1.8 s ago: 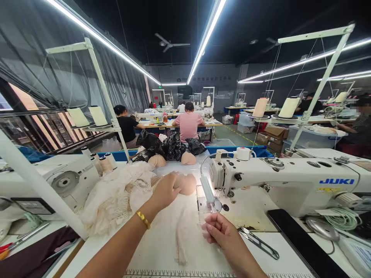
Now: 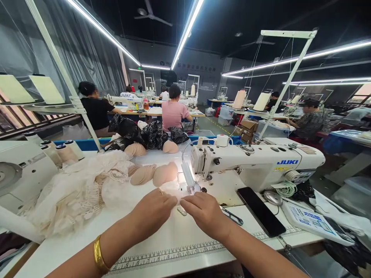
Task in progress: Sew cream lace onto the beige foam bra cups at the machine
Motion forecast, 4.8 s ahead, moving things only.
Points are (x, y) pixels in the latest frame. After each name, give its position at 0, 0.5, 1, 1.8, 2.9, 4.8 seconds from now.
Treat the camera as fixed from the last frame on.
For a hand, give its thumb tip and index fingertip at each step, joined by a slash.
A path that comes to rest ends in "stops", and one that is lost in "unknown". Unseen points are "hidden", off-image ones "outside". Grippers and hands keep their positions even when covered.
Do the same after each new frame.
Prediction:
cream lace piece with sheer lining: (176, 202) (187, 204) (189, 203) (189, 206) (189, 203) (179, 231)
beige foam bra cup: (177, 195) (192, 197) (192, 197) (193, 195) (191, 196) (181, 229)
left hand: (176, 209)/(177, 216) (187, 207)/(187, 214) (193, 207)/(192, 213) (196, 200)/(199, 202) (198, 190)/(195, 194) (178, 208)/(185, 209)
right hand: (198, 204)/(189, 209) (214, 205)/(205, 206) (212, 210)/(202, 212) (213, 206)/(202, 208) (211, 202)/(201, 202) unknown

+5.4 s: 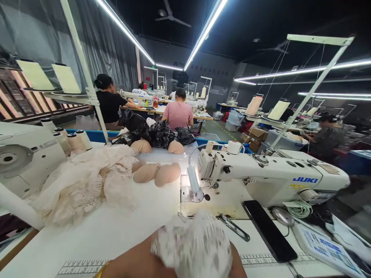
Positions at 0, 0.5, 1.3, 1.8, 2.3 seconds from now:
cream lace piece with sheer lining: (193, 247) (198, 232) (202, 226) (201, 224) (196, 210)
beige foam bra cup: (191, 227) (199, 204) (202, 210) (202, 208) (198, 202)
right hand: (212, 248)/(207, 232) (214, 205)/(205, 209) (219, 204)/(208, 204) stops

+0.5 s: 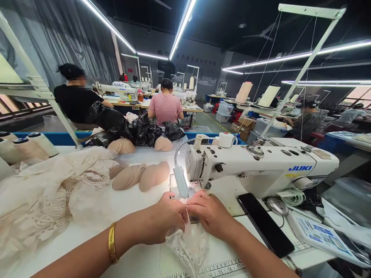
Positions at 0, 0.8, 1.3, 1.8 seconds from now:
cream lace piece with sheer lining: (189, 244) (194, 235) (192, 233) (186, 218)
left hand: (176, 231)/(185, 242) (179, 230)/(194, 233) (177, 225)/(192, 228) (187, 211)/(185, 215)
right hand: (206, 209)/(196, 215) (212, 205)/(199, 208) stops

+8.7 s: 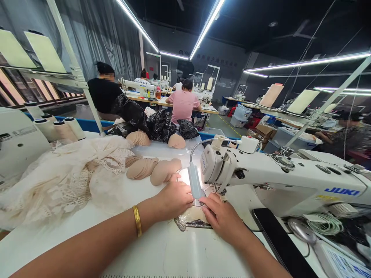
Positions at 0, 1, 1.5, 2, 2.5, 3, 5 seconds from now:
cream lace piece with sheer lining: (110, 190) (122, 242) (140, 254) (140, 258) (140, 265) (141, 250) hidden
left hand: (198, 199)/(197, 203) outside/(142, 272) (145, 227)/(139, 227) (149, 228)/(150, 209) (159, 227)/(147, 231) (149, 172)/(149, 167) unknown

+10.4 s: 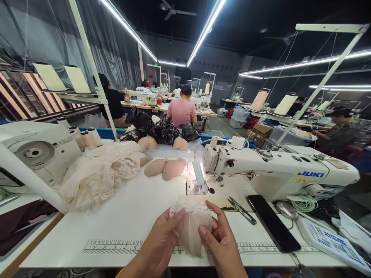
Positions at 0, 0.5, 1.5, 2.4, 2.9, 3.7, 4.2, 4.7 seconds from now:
cream lace piece with sheer lining: (192, 224) (188, 225) (206, 225) (203, 211) (203, 210) (201, 206) (203, 204) (207, 199)
beige foam bra cup: (193, 230) (195, 229) hidden (205, 197) (205, 197) (204, 195) (204, 195) (206, 192)
left hand: (193, 207)/(199, 203) (197, 206)/(202, 206) (216, 250)/(217, 243) unknown
right hand: (211, 223)/(215, 203) (208, 226)/(212, 204) (214, 221)/(213, 198) (219, 196)/(209, 196) (222, 197)/(220, 208) (220, 202)/(219, 213) (225, 199)/(218, 201) (226, 191)/(218, 191)

